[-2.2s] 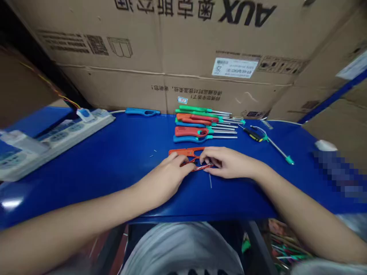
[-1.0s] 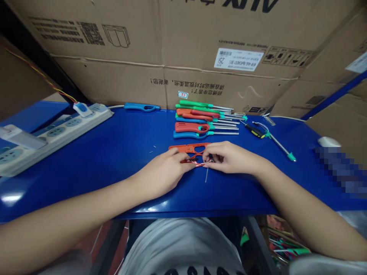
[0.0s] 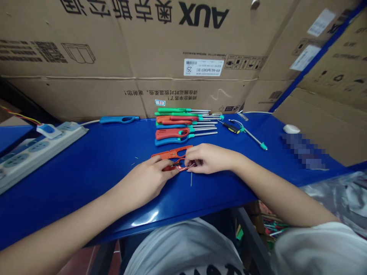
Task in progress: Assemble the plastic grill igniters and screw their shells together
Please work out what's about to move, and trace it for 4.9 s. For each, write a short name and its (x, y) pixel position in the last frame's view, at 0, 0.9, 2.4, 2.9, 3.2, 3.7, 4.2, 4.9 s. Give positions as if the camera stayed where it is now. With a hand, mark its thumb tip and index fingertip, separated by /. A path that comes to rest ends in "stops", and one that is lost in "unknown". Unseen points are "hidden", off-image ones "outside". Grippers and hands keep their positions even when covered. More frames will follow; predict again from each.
small green plastic trigger: (243, 129) (243, 129) (243, 129) (243, 129) (243, 129) (243, 130) (243, 130) (218, 124)
right hand: (191, 170)/(189, 171) (190, 176)/(182, 171) (190, 177)/(189, 174) (189, 175)/(186, 172) (188, 174)/(185, 173) (219, 122)/(215, 115) (248, 134)/(240, 130) (219, 127)/(222, 128)

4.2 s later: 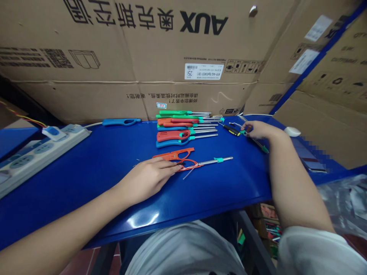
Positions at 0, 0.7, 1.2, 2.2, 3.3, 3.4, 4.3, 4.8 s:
orange igniter shell half with metal tube: (180, 166) (181, 168) (181, 168) (176, 172) stops
small green plastic trigger: (243, 132) (218, 126) (188, 163) (180, 167) stops
left hand: (172, 173)/(183, 169) (174, 173)/(182, 168) (177, 175)/(182, 169) (173, 177)/(178, 168) (176, 176)/(180, 165) (176, 177)/(182, 161) (174, 176)/(182, 166) (178, 172)/(182, 167)
right hand: (249, 136)/(240, 132) (220, 129)/(222, 130) (195, 164)/(196, 165) (190, 167)/(192, 170) (194, 168)/(193, 172) (195, 168)/(194, 172) (191, 170)/(190, 173) (187, 170)/(188, 169)

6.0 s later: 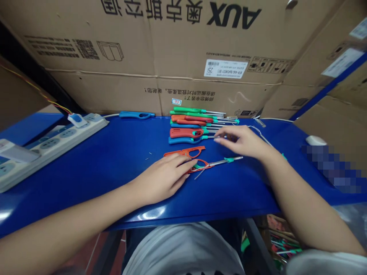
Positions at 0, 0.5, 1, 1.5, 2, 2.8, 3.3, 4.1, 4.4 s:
small piezo igniter with white wire: (260, 122) (264, 120) (239, 131) (187, 152) (186, 154) (188, 164) stops
left hand: (188, 174)/(199, 163) (182, 175)/(198, 166) (184, 173)/(198, 164) (191, 158)/(196, 157) (191, 158)/(189, 155) (193, 167)/(187, 165) (192, 169)/(189, 167) (192, 165)/(187, 163) (192, 166)/(187, 163)
right hand: (218, 142)/(216, 139) (261, 125)/(262, 124) unknown

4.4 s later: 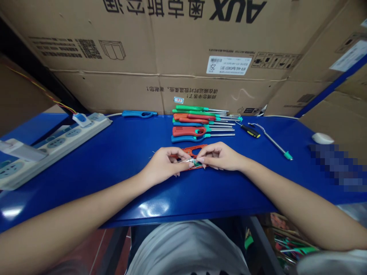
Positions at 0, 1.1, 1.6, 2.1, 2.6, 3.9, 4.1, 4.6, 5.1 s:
right hand: (198, 161)/(197, 163) (197, 160)/(195, 161) (197, 161)/(196, 164) (195, 161)/(196, 164) (196, 158)/(198, 161) (196, 155)/(202, 159) (196, 155)/(202, 160) (196, 152)/(202, 160) (199, 145)/(200, 157)

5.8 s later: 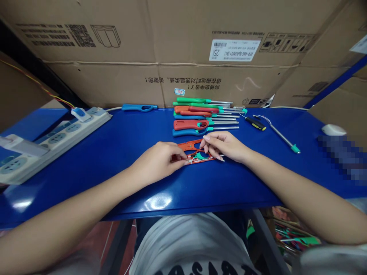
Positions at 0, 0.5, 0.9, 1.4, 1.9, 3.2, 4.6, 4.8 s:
left hand: (189, 161)/(188, 161) (187, 163)/(186, 168) (188, 162)/(187, 166) (188, 163)/(187, 166) (188, 162)/(187, 165) (191, 163)/(200, 161) (190, 162)/(197, 164) (191, 163)/(198, 164)
right hand: (203, 136)/(202, 148) (196, 156)/(197, 156) (191, 158)/(199, 158) (193, 158)/(199, 157) (194, 156)/(199, 157) (209, 159)/(205, 160) (210, 157)/(205, 162) (210, 156)/(208, 160)

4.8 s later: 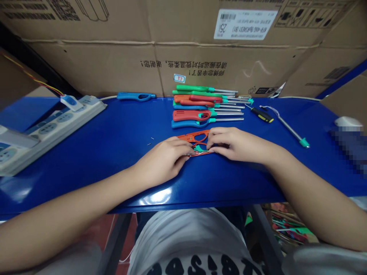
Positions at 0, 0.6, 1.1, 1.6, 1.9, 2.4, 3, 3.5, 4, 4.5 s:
orange igniter shell half with metal tube: (195, 151) (195, 151) (191, 153) (191, 153) (191, 156) (191, 156) (193, 155) (195, 148) (198, 138) (193, 144)
orange igniter shell cover: (190, 137) (190, 137) (189, 139) (192, 135) (192, 147) (192, 152) (193, 151) (196, 144) (198, 133) (194, 138)
left hand: (190, 156)/(197, 158) (188, 157)/(195, 155) (180, 138)/(183, 135) (182, 143)/(188, 133) (181, 157)/(181, 150) (181, 161)/(179, 154) (181, 160)/(177, 155) (189, 150)/(179, 149) (186, 143)/(183, 136) (189, 149)/(185, 142)
right hand: (211, 149)/(208, 153) (211, 148)/(207, 148) (210, 138)/(206, 139) (207, 130)/(207, 129) (203, 153)/(197, 140) (202, 156)/(196, 146) (203, 157)/(197, 146) (205, 149)/(205, 147) (211, 137)/(212, 136) (207, 146)/(202, 138)

